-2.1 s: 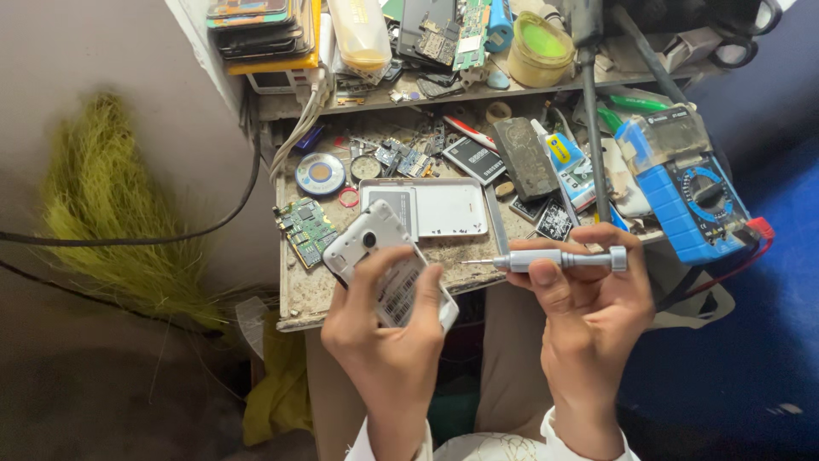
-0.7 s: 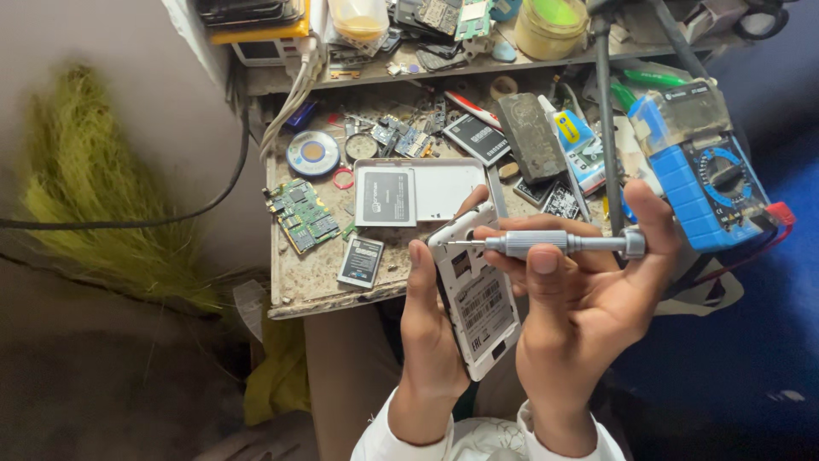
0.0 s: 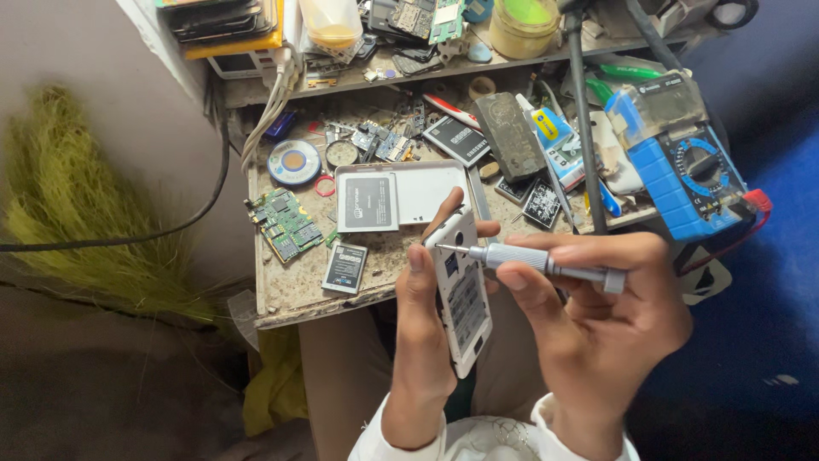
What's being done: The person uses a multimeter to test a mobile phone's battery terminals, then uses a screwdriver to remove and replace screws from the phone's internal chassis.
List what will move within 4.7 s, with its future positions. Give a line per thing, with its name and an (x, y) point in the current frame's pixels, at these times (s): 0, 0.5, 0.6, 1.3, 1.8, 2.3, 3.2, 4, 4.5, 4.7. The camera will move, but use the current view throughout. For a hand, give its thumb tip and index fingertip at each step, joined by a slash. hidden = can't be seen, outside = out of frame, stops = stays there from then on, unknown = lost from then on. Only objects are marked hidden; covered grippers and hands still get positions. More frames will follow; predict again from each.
silver precision screwdriver: (537, 261) (536, 254) (520, 250) (523, 235) (522, 237) (530, 242) (521, 242) (528, 246) (529, 231) (520, 236)
left hand: (405, 248)/(454, 197) (417, 241)/(456, 192) (414, 239)/(454, 191) (415, 234)/(453, 188) (415, 236)/(454, 191) (414, 237)/(454, 191) (410, 236)/(455, 191) (414, 238)/(455, 190) stops
right hand: (504, 260)/(558, 244) (523, 266)/(531, 238) (512, 247)/(526, 234) (508, 247)/(524, 225) (497, 254)/(519, 216) (497, 262)/(517, 225) (505, 241)/(511, 224) (506, 259)/(513, 230) (516, 233)/(522, 225) (512, 236)/(520, 218)

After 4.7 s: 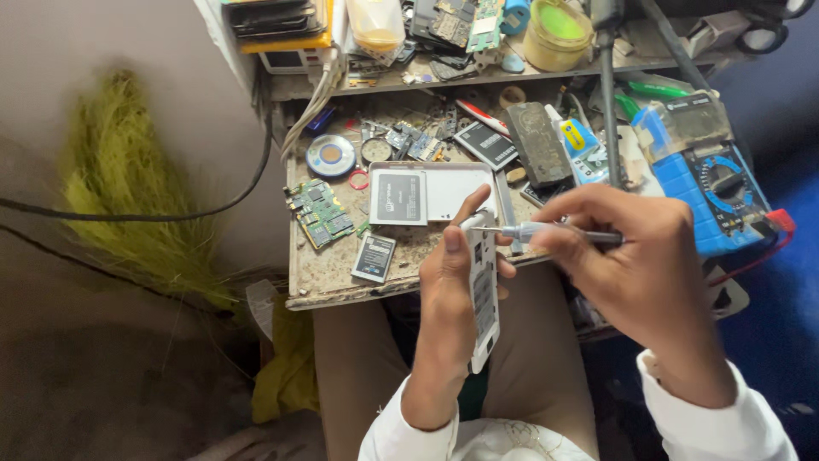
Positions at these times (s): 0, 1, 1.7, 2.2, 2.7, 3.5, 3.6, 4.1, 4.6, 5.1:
white smartphone without back cover: (482, 291) (485, 289) (479, 289) (486, 289) (485, 290) (427, 281) (393, 273) (391, 269) stops
silver precision screwdriver: (548, 233) (559, 233) (537, 235) (550, 239) (554, 242) (625, 182) (572, 190) (511, 196) (505, 205) (530, 182)
left hand: (449, 229)/(484, 190) (442, 231)/(481, 188) (433, 229)/(476, 187) (441, 228)/(481, 187) (441, 228)/(482, 187) (345, 244)/(395, 180) (307, 256)/(352, 184) (298, 257)/(339, 187) (305, 258)/(342, 186) (308, 257)/(346, 185)
right hand: (540, 233)/(548, 216) (521, 254)/(543, 221) (522, 238)/(519, 215) (535, 255)/(535, 226) (535, 253)/(538, 222) (585, 183)/(593, 160) (549, 196)/(558, 170) (498, 200)/(496, 185) (489, 209)/(488, 195) (518, 180)/(520, 173)

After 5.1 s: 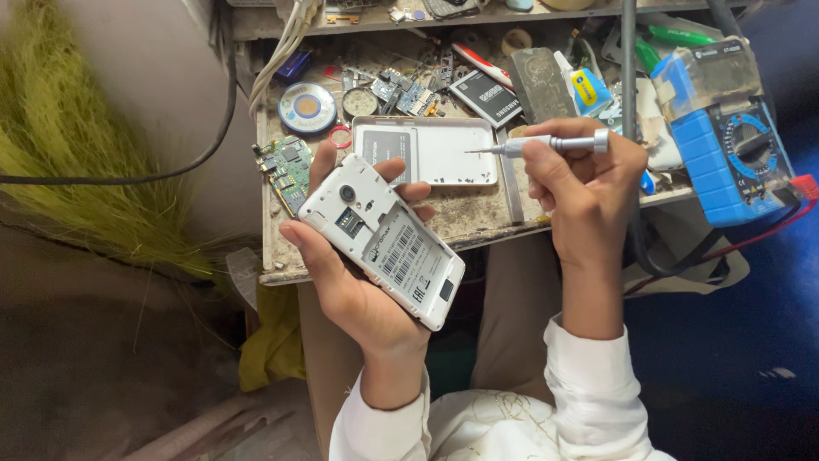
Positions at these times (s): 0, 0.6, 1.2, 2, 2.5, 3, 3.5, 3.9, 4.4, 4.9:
white smartphone without back cover: (383, 241) (382, 242) (387, 243) (409, 254) (457, 242) (475, 228) (462, 211) (456, 196) (428, 205) (377, 118)
silver precision screwdriver: (543, 146) (550, 146) (558, 144) (555, 116) (548, 131) (547, 122) (568, 100) (573, 101) (579, 103) (588, 104)
left hand: (276, 231)/(325, 145) (276, 228)/(330, 142) (285, 223)/(339, 140) (382, 191)/(376, 144) (450, 183)/(451, 161) (473, 148)/(475, 139) (464, 131)/(466, 142) (467, 118)/(468, 132) (461, 136)/(455, 153) (413, 54)/(411, 73)
right hand: (529, 143)/(531, 136) (537, 137)/(537, 142) (549, 133)/(550, 139) (560, 101)/(562, 104) (572, 110)/(551, 121) (562, 102)/(548, 112) (580, 81)/(570, 93) (579, 88)/(570, 92) (580, 92)/(575, 97) (595, 91)/(587, 96)

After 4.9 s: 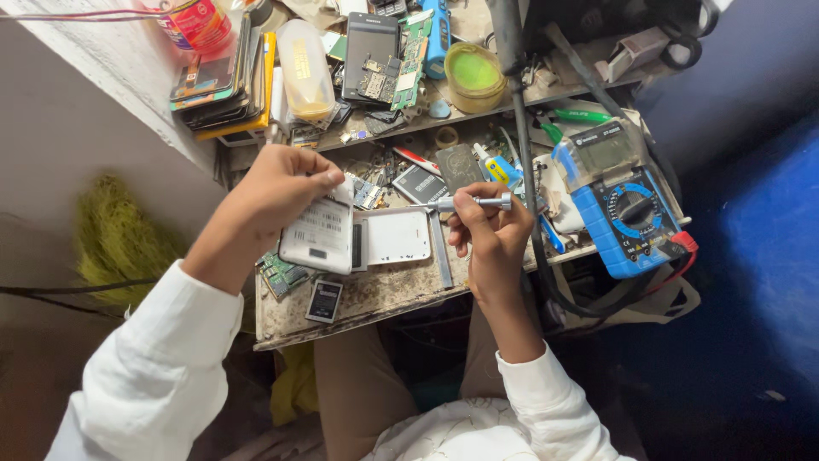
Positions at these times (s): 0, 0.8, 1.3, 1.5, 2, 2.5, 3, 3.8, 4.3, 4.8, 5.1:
white smartphone without back cover: (320, 223) (281, 329) (249, 332) (268, 331) (346, 340) (347, 340) (347, 341) (346, 341) (344, 341) (344, 341) (336, 344)
silver precision screwdriver: (461, 204) (450, 220) (443, 227) (453, 219) (421, 268) (421, 269) (419, 269) (415, 269) (415, 274) stops
left hand: (340, 176)/(342, 186) (223, 298)/(239, 262) (140, 343)/(190, 282) (149, 346)/(209, 282) (249, 315)/(340, 254) (254, 319)/(345, 256) (253, 319)/(343, 257) (254, 321)/(342, 258) (254, 322)/(340, 259) (253, 323)/(339, 259) (252, 325)/(328, 267)
right hand: (461, 197)/(463, 196) (439, 212)/(445, 212) (432, 219)/(439, 218) (446, 213)/(453, 213) (425, 262)/(428, 255) (422, 262)/(424, 257) (419, 262)/(421, 259) (415, 264)/(417, 261) stops

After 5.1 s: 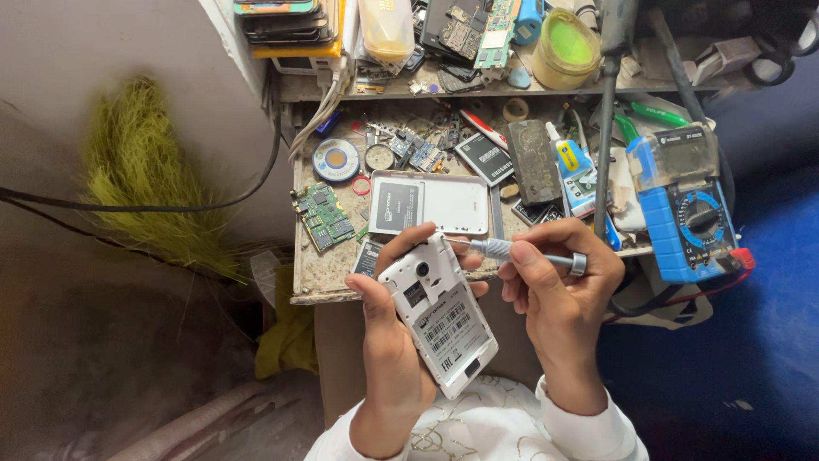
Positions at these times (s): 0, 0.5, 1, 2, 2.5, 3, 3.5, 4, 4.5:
white smartphone without back cover: (439, 315) (438, 328) (436, 333) (441, 337) stops
silver precision screwdriver: (520, 254) (521, 262) (517, 268) (523, 265) (522, 272) (519, 268) (514, 264) (504, 274) (503, 278)
left hand: (348, 281)/(427, 229) (396, 306)/(441, 244) (360, 299)/(431, 244) (390, 322)/(449, 238) (386, 318)/(447, 240) (389, 318)/(448, 246) (369, 311)/(449, 252) (437, 275)/(450, 265) (446, 281)/(452, 268)
right hand: (520, 245)/(522, 242) (522, 252)/(524, 251) (522, 260)/(519, 258) (535, 250)/(524, 258) (527, 271)/(527, 261) (529, 268)/(526, 259) (531, 258)/(522, 252) (519, 268)/(510, 263) (519, 275)/(511, 266)

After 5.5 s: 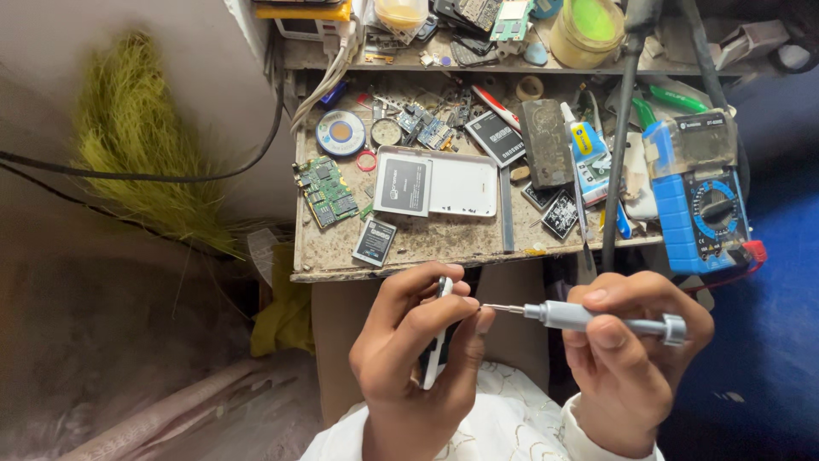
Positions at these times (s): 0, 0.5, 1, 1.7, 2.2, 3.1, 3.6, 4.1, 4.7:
silver precision screwdriver: (586, 319) (600, 317) (601, 312) (602, 309) (583, 295) (554, 300) (514, 301) (513, 301) (503, 300)
left hand: (488, 309)/(472, 297) (493, 313)/(481, 302) (494, 312)/(487, 300) (493, 310)/(488, 299) (484, 304)/(476, 298) (338, 269)/(466, 254) (350, 265)/(459, 256) (356, 265)/(459, 256) (371, 264)/(465, 260)
right hand: (606, 321)/(590, 303) (632, 317)/(599, 297) (636, 310)/(596, 296) (634, 300)/(597, 293) (592, 310)/(591, 274) (529, 307)/(637, 276) (494, 311)/(582, 272) (494, 310)/(574, 269) (483, 311)/(513, 283)

